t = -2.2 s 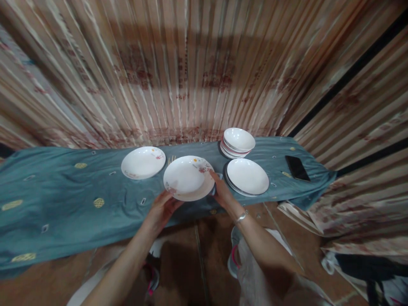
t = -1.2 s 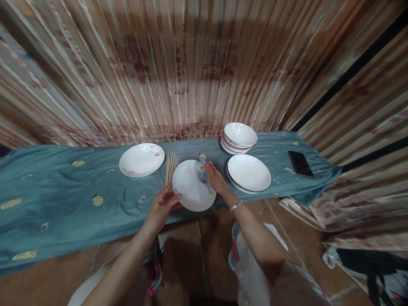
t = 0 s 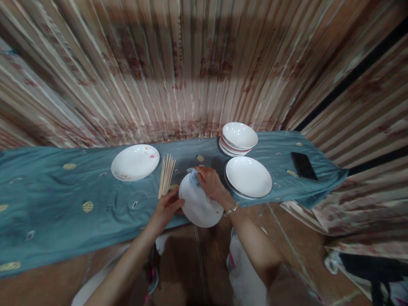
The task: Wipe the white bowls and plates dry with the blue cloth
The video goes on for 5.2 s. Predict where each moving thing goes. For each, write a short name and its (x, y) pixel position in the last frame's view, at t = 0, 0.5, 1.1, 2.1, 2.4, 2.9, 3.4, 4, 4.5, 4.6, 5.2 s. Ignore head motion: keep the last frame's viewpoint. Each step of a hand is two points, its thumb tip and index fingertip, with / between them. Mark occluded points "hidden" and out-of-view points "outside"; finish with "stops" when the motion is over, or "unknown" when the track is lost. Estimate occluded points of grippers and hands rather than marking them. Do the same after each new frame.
large white floral plate: (201, 199) (192, 189) (178, 169) (182, 168) (183, 172) (178, 167) (182, 159) (226, 168) (248, 175) stops
blue cloth: (194, 177) (201, 174) (195, 179) (200, 175) (203, 170) (198, 172) (196, 187) (252, 174) (270, 181) stops
left hand: (189, 199)/(189, 192) (180, 194)/(179, 184) (170, 183)/(159, 168) (161, 177)/(156, 167) (169, 183)/(167, 187) (165, 179)/(165, 188) (173, 174)/(174, 180) (215, 181)/(216, 186) (235, 185)/(232, 197) (235, 185)/(232, 195) (237, 191)/(232, 179)
right hand: (196, 174)/(191, 172) (204, 171)/(203, 171) (193, 173)/(193, 183) (202, 172)/(202, 179) (207, 168)/(205, 174) (201, 170)/(203, 181) (198, 180)/(199, 193) (251, 171)/(248, 169) (270, 178)/(265, 176) stops

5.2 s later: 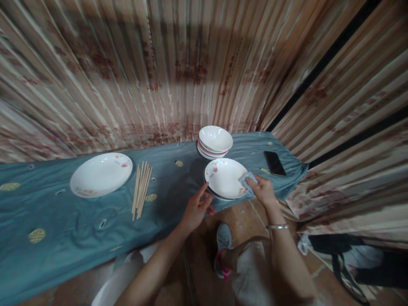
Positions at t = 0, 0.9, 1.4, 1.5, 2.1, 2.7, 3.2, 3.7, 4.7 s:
small white floral plate: (101, 175) (101, 175) (100, 177) (102, 177) (103, 178) (133, 185) (159, 197) (162, 196) (164, 196)
blue cloth: (249, 183) (188, 208) (149, 197) (141, 188) (131, 187) (166, 203) (166, 195) (173, 192) (152, 180)
left hand: (215, 196)/(211, 184) (171, 193)/(169, 183) (91, 196)/(73, 189) (87, 199)/(69, 195) (88, 201)/(79, 200) (119, 208)/(120, 200) (145, 210)/(149, 203) (149, 210)/(138, 191) (150, 209)/(142, 188)
right hand: (246, 178)/(244, 178) (184, 202)/(181, 197) (146, 191)/(148, 197) (140, 183)/(141, 186) (131, 178)/(133, 178) (161, 192)/(166, 199) (166, 200)/(172, 176) (174, 199)/(168, 190) (154, 190)/(149, 175)

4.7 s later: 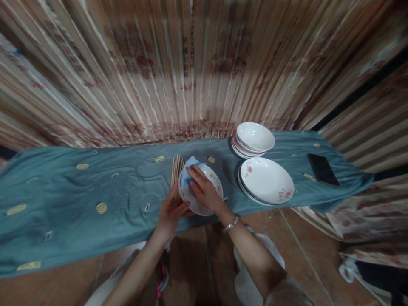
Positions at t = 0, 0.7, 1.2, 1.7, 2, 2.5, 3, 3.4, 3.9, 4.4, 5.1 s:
blue cloth: (189, 173) (186, 192) (198, 208) (212, 193) (213, 186) (208, 175) (190, 178) (198, 197) (209, 192) (205, 178) (195, 179)
right hand: (191, 182)/(186, 168) (193, 200)/(181, 201) (204, 207)/(197, 215) (215, 196)/(213, 204) (216, 189)/(211, 193) (209, 186)/(202, 172) (197, 192)/(184, 180) (203, 206)/(192, 206) (214, 198)/(207, 200) (209, 187)/(201, 178) (202, 190)/(190, 180)

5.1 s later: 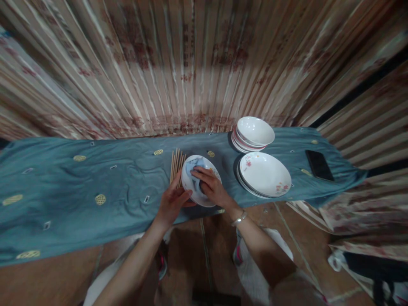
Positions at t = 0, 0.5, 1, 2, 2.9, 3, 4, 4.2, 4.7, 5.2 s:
blue cloth: (194, 172) (195, 183) (206, 193) (211, 172) (200, 161) (196, 160) (187, 179) (191, 186) (200, 203) (212, 198)
left hand: (193, 190)/(180, 171) (193, 190)/(180, 171) (194, 190)/(182, 171) (195, 189)/(181, 169) (196, 191)/(182, 171) (196, 191)/(183, 170) (192, 188)/(187, 171) (186, 183)/(184, 171) (189, 184)/(184, 171) (192, 186)/(184, 170)
right hand: (202, 183)/(190, 173) (203, 188)/(192, 192) (210, 194)/(206, 205) (214, 180)/(206, 172) (202, 170)/(196, 153) (199, 170)/(191, 154) (195, 192)/(182, 184) (196, 196)/(185, 191) (201, 209)/(195, 203) (217, 204)/(208, 206)

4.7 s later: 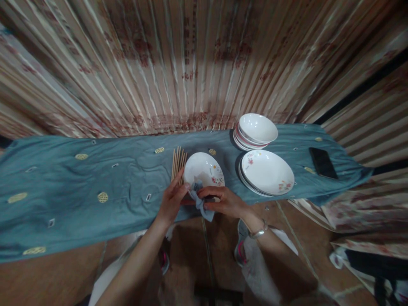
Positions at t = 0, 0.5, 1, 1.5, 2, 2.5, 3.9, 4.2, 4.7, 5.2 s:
blue cloth: (201, 201) (213, 197) (215, 177) (213, 168) (203, 164) (192, 176) (201, 164) (193, 168) (195, 184) (207, 190)
right hand: (202, 208)/(196, 201) (218, 202)/(210, 204) (222, 188)/(212, 187) (214, 177)/(205, 168) (206, 177)/(194, 165) (203, 192)/(191, 187) (205, 176)/(194, 167) (199, 179)/(186, 173) (203, 194)/(196, 197) (215, 197)/(207, 201)

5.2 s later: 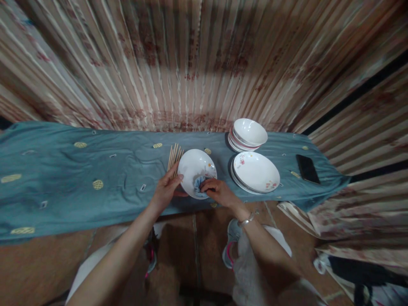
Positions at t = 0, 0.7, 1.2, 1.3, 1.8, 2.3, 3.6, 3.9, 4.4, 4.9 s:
blue cloth: (200, 185) (210, 168) (204, 157) (201, 155) (185, 159) (187, 160) (175, 186) (186, 197) (208, 176) (205, 157)
right hand: (207, 192)/(199, 195) (211, 180)/(203, 173) (204, 167)/(201, 152) (201, 164)/(199, 150) (188, 171)/(178, 161) (190, 165)/(182, 157) (178, 192)/(173, 185) (194, 202)/(183, 201) (209, 184)/(200, 183) (206, 169)/(201, 156)

